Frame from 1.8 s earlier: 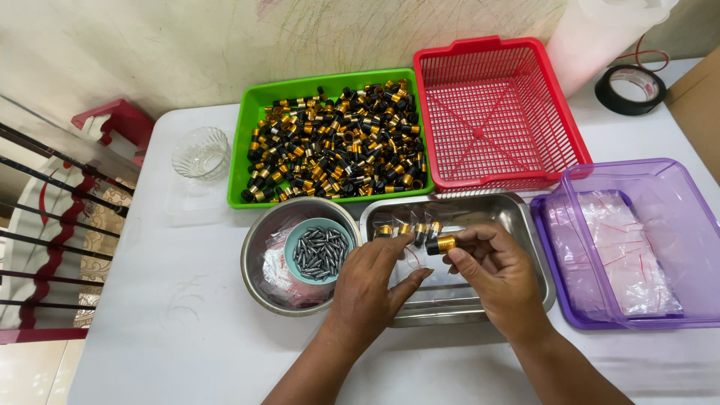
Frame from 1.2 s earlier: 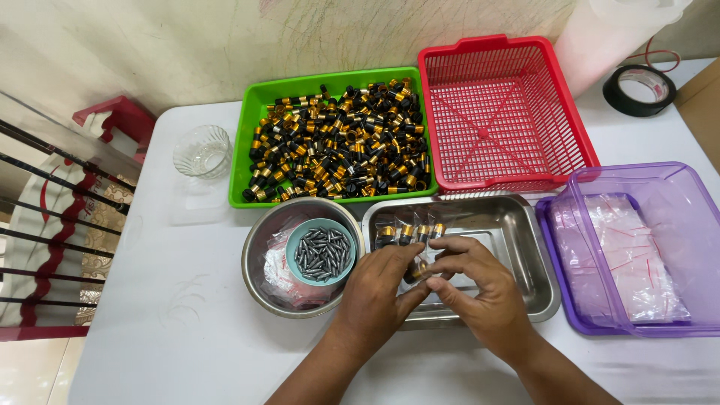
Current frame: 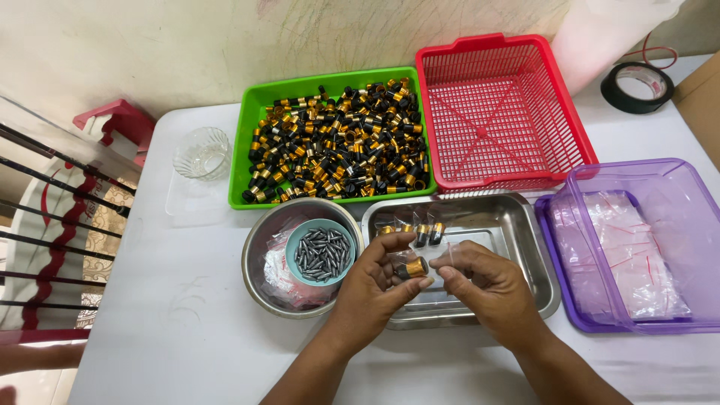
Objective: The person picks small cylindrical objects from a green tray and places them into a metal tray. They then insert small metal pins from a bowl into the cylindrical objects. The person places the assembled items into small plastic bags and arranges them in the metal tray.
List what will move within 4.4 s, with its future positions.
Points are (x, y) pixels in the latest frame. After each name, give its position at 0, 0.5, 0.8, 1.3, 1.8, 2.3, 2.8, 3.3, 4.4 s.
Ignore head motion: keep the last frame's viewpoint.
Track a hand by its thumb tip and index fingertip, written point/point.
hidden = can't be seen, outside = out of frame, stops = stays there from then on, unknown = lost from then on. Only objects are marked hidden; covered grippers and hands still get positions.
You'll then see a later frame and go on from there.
black and gold cylindrical cap: (412, 268) (416, 274) (418, 283) (417, 285) hidden hidden hidden hidden (435, 311)
small clear zip bag: (414, 267) (419, 269) (419, 274) (419, 275) (419, 280) (416, 280) (415, 283) (417, 286) (428, 299)
left hand: (427, 283)/(416, 240) (424, 276)/(419, 259) (420, 268)/(415, 267) (423, 271)/(417, 259) (430, 272)/(429, 269) (427, 271)/(424, 269) (428, 272)/(425, 273) (429, 277)/(425, 280) (432, 288)/(427, 296)
right hand: (443, 273)/(432, 265) (440, 275)/(436, 275) (439, 278)/(438, 266) (441, 267)/(439, 266) (437, 274)/(437, 279) (434, 273)/(428, 276) (432, 278)/(428, 279) (435, 280)/(432, 288) (443, 292)/(445, 305)

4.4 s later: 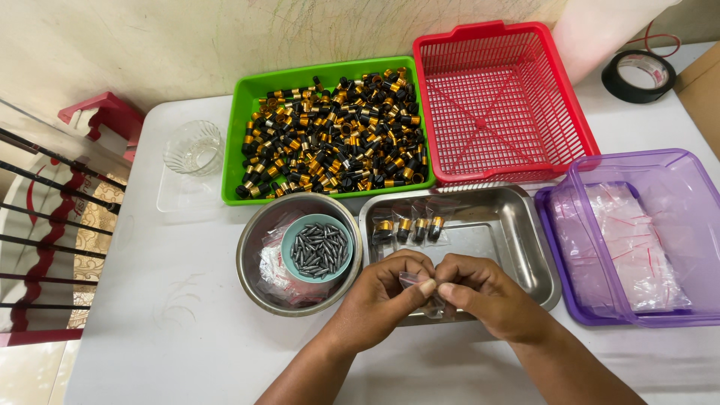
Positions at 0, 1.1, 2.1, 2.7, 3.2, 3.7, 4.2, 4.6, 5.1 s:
black and gold cylindrical cap: (434, 306) (440, 304) (439, 275) (429, 263) (425, 263) (452, 237) (464, 227) (458, 228) (455, 228)
small clear zip bag: (428, 295) (438, 295) (441, 262) (433, 253) (432, 253) (460, 228) (469, 215) (464, 218) (458, 219)
left hand: (432, 283)/(426, 291) (412, 274)/(412, 280) (427, 275)/(421, 272) (438, 285)/(425, 253) (434, 280)/(426, 252) (418, 261)/(401, 226) (391, 248)/(378, 219) (395, 249)/(382, 218) (428, 274)/(431, 269)
right hand: (442, 287)/(444, 300) (461, 283)/(465, 296) (469, 249)/(460, 260) (447, 256)/(446, 258) (444, 262)/(436, 247) (469, 240)/(460, 234) (476, 220)/(475, 228) (471, 226)/(485, 210) (465, 244)/(459, 223)

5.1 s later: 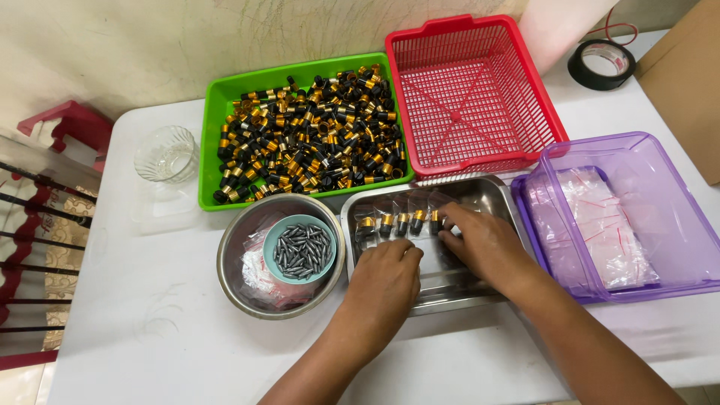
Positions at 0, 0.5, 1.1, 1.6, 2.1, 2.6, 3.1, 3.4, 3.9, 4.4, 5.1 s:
left hand: (411, 268)/(414, 263) (411, 263)/(416, 238) (419, 266)/(418, 236) (417, 263)/(408, 235) (424, 271)/(411, 226) (425, 270)/(411, 227) (424, 271)/(412, 226) (425, 269)/(412, 224) (446, 286)/(429, 259) (446, 281)/(419, 251) (447, 277)/(437, 249)
right hand: (445, 236)/(439, 216) (443, 236)/(431, 225) (432, 245)/(429, 232) (442, 236)/(433, 218) (437, 240)/(428, 223) (436, 244)/(428, 223) (435, 248)/(427, 224) (436, 245)/(427, 221) (446, 240)/(439, 219) (435, 253)/(430, 230) (439, 243)/(430, 216)

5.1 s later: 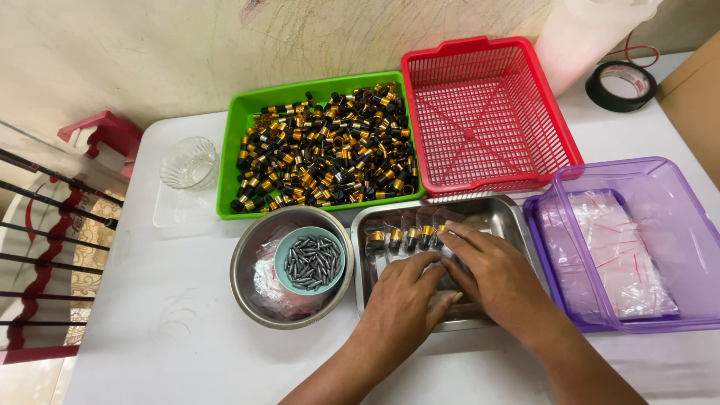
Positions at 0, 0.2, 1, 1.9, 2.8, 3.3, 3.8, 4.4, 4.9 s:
black and gold cylindrical cap: hidden hidden hidden hidden hidden (242, 142) (378, 231) (440, 264) (435, 274)
left hand: (455, 296)/(445, 267) (456, 293)/(448, 265) (453, 295)/(445, 261) (397, 262)/(395, 251) (234, 169)/(240, 151) (243, 155)/(237, 137) (381, 253)/(373, 220) (431, 283)/(434, 258) (436, 287)/(433, 263)
right hand: (448, 261)/(440, 234) (447, 257)/(440, 230) (448, 253)/(440, 230) (447, 254)/(440, 237) (438, 255)/(433, 236) (438, 256)/(433, 238) (439, 272)/(427, 244) (448, 258)/(436, 256) (447, 260)/(431, 255)

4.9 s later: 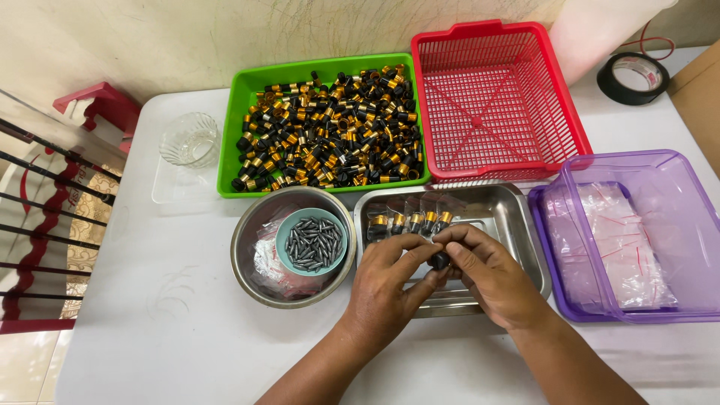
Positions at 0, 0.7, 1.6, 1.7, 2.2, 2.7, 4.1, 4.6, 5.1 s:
black and gold cylindrical cap: (439, 259) (440, 248) (443, 259) (444, 258) (451, 240) (439, 260) (439, 252) (441, 245) (445, 246)
small clear zip bag: hidden hidden hidden hidden hidden hidden (262, 209) (405, 223) (418, 258)
left hand: (440, 271)/(438, 247) (431, 264)/(426, 240) (426, 272)/(427, 246) (391, 257)/(391, 236) (253, 236)/(254, 233) (268, 247)/(259, 236) (263, 218)/(241, 190) (394, 236)/(402, 208) (405, 251)/(418, 242)
right hand: (451, 246)/(435, 241) (445, 261)/(435, 239) (443, 266)/(438, 253) (446, 265)/(446, 254) (449, 249)/(446, 225) (440, 266)/(432, 246) (437, 262)/(434, 240) (442, 254)/(444, 234) (454, 258)/(449, 237)

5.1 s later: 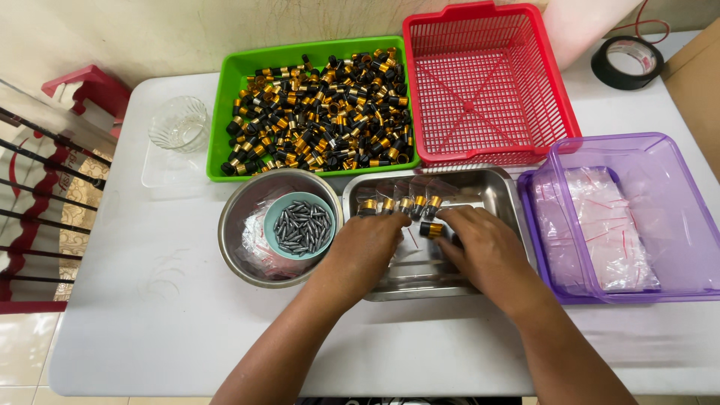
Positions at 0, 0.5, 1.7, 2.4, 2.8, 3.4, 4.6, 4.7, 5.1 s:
black and gold cylindrical cap: (432, 230) (432, 224) (428, 246) (416, 246) (418, 245) (421, 245) (405, 247) stops
small clear zip bag: (405, 242) (413, 258) hidden hidden hidden hidden hidden hidden hidden
left hand: (392, 235)/(406, 226) (423, 237)/(416, 210) (412, 241)/(407, 266) (410, 233)/(395, 265) (407, 229)/(392, 261) (402, 227)/(409, 260) (388, 219)/(398, 260) (390, 218)/(390, 261) (400, 220)/(398, 261)
right hand: (441, 241)/(435, 221) (432, 236)/(436, 223) (425, 248)/(426, 261) (406, 264)/(404, 252) (405, 260)/(403, 247) (410, 253)/(415, 243) (401, 262)/(406, 236) (405, 257)/(405, 238) (397, 256)/(405, 235)

